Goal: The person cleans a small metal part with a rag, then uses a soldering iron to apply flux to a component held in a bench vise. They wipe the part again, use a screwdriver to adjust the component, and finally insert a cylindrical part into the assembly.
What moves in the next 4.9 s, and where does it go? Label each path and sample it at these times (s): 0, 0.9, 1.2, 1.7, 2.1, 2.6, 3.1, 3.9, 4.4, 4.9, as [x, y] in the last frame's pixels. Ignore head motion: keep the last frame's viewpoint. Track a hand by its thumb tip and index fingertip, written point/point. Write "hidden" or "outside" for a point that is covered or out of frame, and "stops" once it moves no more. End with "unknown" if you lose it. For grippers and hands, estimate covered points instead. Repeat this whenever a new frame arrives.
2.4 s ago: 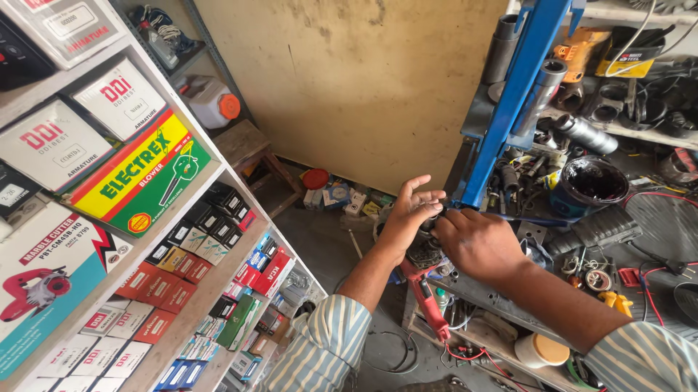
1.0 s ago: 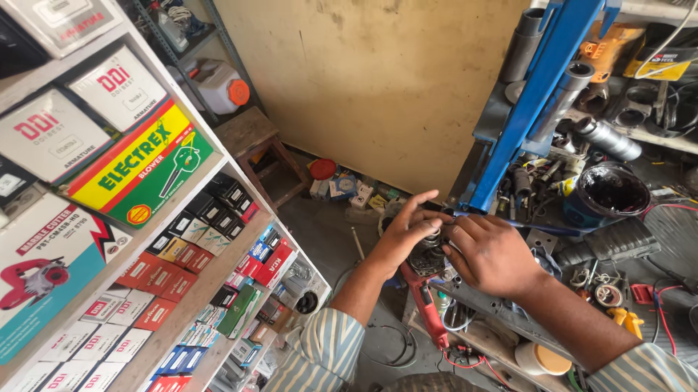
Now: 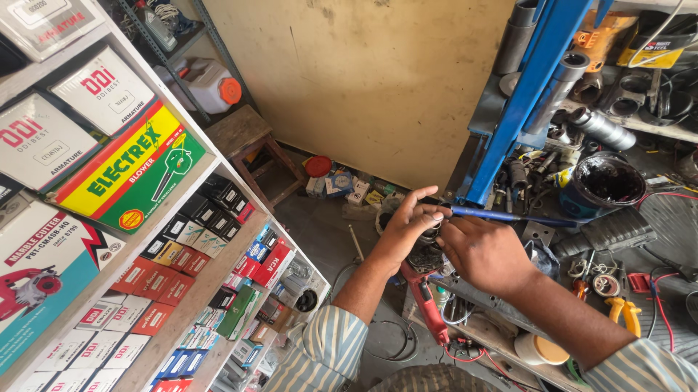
dark blue-grey rag: [542, 258] [542, 258] [542, 258] [542, 258] [542, 258] [542, 258] [542, 258] [505, 291] [514, 303] [569, 315]
left hand: [438, 215]/[436, 189] [418, 221]/[422, 199] [415, 222]/[418, 199] [422, 223]/[424, 197] [416, 229]/[416, 204] [411, 242]/[418, 234] [410, 241]/[417, 222] [392, 247]/[387, 211] [519, 343]/[508, 292] [594, 322]/[597, 307]
right hand: [441, 247]/[447, 236] [433, 255]/[439, 245] [427, 259]/[428, 248] [424, 262]/[435, 256] [440, 210]/[429, 199] [390, 226]/[381, 229] [389, 225]/[380, 224] [494, 283]/[516, 269] [550, 297]/[557, 285] [595, 298]/[598, 289]

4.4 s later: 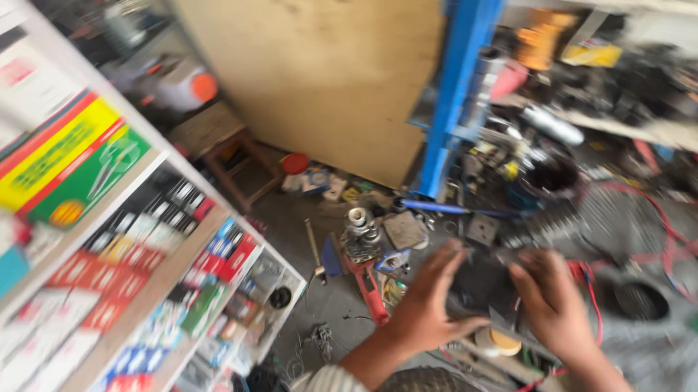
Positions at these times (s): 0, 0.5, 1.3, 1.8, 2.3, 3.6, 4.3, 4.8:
dark blue-grey rag: [484, 283] [546, 299] [484, 313] [489, 234] [489, 234] [489, 234] [489, 234] [485, 263]
left hand: [474, 315]/[463, 263] [550, 291]/[556, 278] [484, 317]/[481, 268] [366, 272]/[334, 227] [373, 284]/[340, 232] [549, 180]/[586, 145] [530, 190]/[570, 163] [495, 237]/[485, 233]
right hand: [512, 271]/[520, 258] [559, 271]/[561, 262] [484, 308]/[467, 286] [472, 256]/[488, 221] [464, 292]/[474, 268] [547, 189]/[635, 109] [547, 186]/[624, 108] [539, 264]/[547, 231]

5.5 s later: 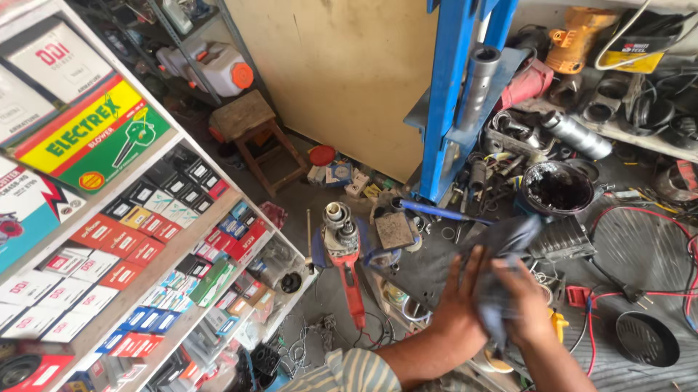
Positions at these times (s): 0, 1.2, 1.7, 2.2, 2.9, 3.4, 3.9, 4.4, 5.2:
dark blue-grey rag: [502, 272] [470, 318] [454, 260] [454, 260] [454, 260] [454, 260] [454, 260] [454, 260] [594, 338]
left hand: [502, 316]/[504, 266] [465, 324]/[456, 296] [351, 307]/[363, 236] [338, 276]/[353, 246] [330, 287]/[345, 241] [364, 286]/[327, 233] [327, 255]/[326, 218] [356, 272]/[335, 229] [549, 342]/[552, 305]
right hand: [529, 251]/[504, 247] [486, 320]/[467, 310] [403, 291]/[435, 247] [392, 289]/[427, 245] [396, 292]/[430, 250] [401, 292]/[432, 252] [400, 292]/[433, 252] [392, 288]/[426, 243] [646, 332]/[631, 315]

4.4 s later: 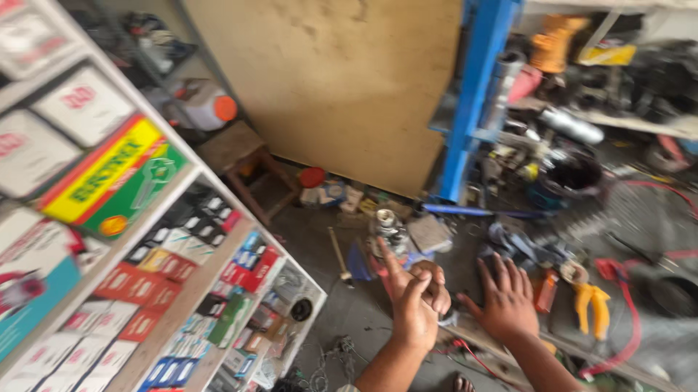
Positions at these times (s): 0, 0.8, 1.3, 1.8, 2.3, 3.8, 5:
dark blue-grey rag: [521, 246] [661, 299] outside outside outside outside outside
left hand: [422, 275]/[383, 238] [610, 314]/[608, 278] outside outside outside outside outside
right hand: [448, 288]/[473, 239] outside/[683, 275] outside outside outside outside outside

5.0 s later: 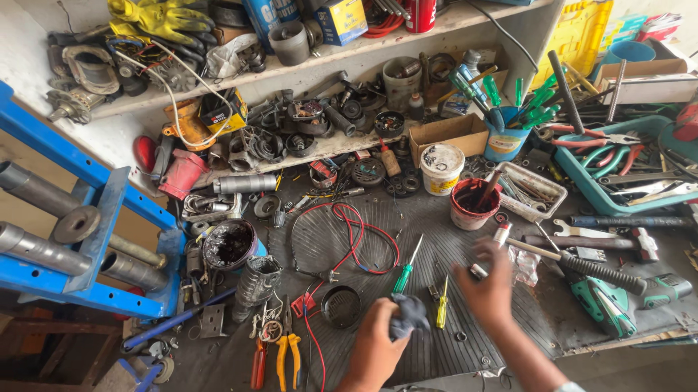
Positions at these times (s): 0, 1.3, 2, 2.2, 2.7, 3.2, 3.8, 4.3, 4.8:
dark blue-grey rag: [408, 316] [387, 299] [387, 299] [387, 299] [387, 299] hidden hidden hidden hidden
red-rimmed grease tub: [474, 204] [317, 380] outside outside outside outside outside outside outside
copper-coloured applicator stick: [489, 186] hidden outside outside outside outside outside outside outside
left hand: [411, 330]/[398, 310] outside outside outside outside outside outside outside outside
right hand: [446, 260]/[481, 229] outside/[275, 356] outside outside outside outside outside/[153, 389] outside outside

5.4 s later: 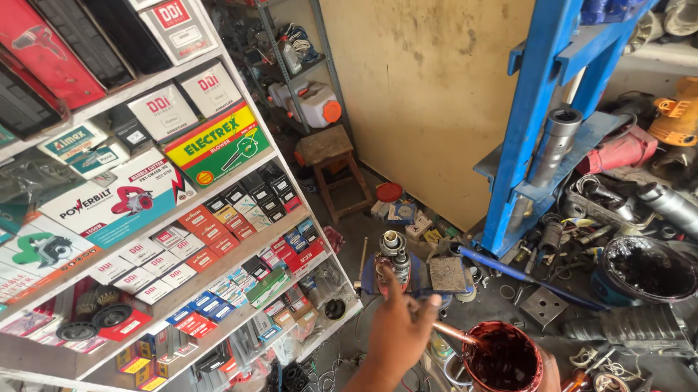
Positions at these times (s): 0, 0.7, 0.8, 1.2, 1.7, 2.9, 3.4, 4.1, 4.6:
red-rimmed grease tub: [505, 358] [507, 360] [507, 361] [516, 364] [515, 362] [515, 368] [515, 372] [482, 314] [481, 311]
copper-coloured applicator stick: [457, 334] [459, 333] [459, 332] [467, 333] [465, 332] [468, 337] [465, 341] [439, 296] [440, 294]
left hand: [435, 298]/[383, 269] [409, 288]/[382, 259] [412, 291]/[386, 263] [411, 304]/[384, 275] [428, 311]/[389, 272] [385, 313]/[413, 277] [369, 304]/[395, 273] [425, 308]/[380, 271] [413, 313]/[386, 274]
right hand: [484, 370]/[508, 331] [479, 368]/[503, 329] [479, 367]/[516, 338] [489, 387]/[526, 342] [491, 387]/[533, 341] [487, 391]/[534, 345] outside/[530, 352] [458, 345]/[493, 293] [458, 337]/[488, 283]

